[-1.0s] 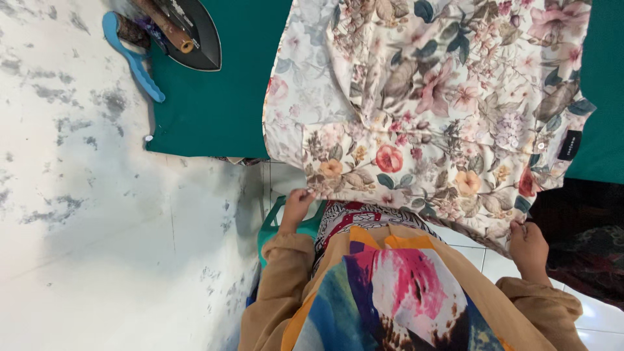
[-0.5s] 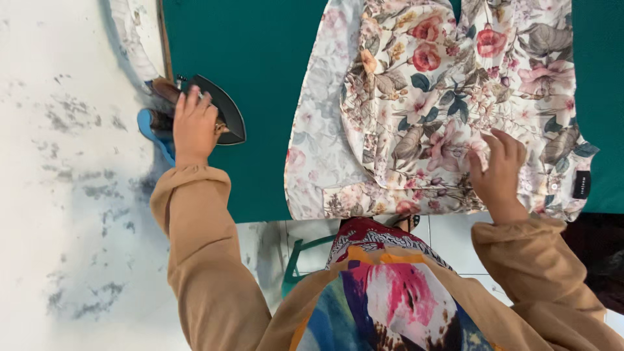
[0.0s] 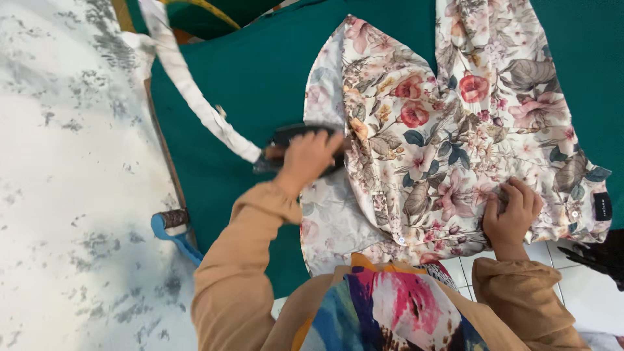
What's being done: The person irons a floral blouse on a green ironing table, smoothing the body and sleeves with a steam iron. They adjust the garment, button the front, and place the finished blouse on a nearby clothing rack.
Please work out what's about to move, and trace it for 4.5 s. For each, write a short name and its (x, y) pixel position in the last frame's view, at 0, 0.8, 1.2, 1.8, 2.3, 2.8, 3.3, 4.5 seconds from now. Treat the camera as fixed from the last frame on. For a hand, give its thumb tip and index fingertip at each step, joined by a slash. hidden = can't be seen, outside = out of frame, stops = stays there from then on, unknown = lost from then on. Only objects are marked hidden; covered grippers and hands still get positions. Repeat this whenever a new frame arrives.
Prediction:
floral blouse: (449, 151) (434, 145) (461, 175) (519, 347) (426, 152) (417, 158) (418, 152) (399, 163)
black steam iron with wooden handle: (305, 151) (230, 69) stops
left hand: (333, 161)/(337, 133) (345, 93)/(346, 92) (296, 171)/(273, 152) (179, 320)/(156, 316) (268, 110)/(263, 103) (288, 126)/(280, 126) (291, 116)/(284, 108) (271, 182)/(252, 167)
right hand: (492, 197)/(500, 190) (505, 68)/(553, 55) (597, 45)/(566, 42) outside outside (398, 117)/(407, 107) (442, 61)/(450, 49) (524, 113)/(531, 120)

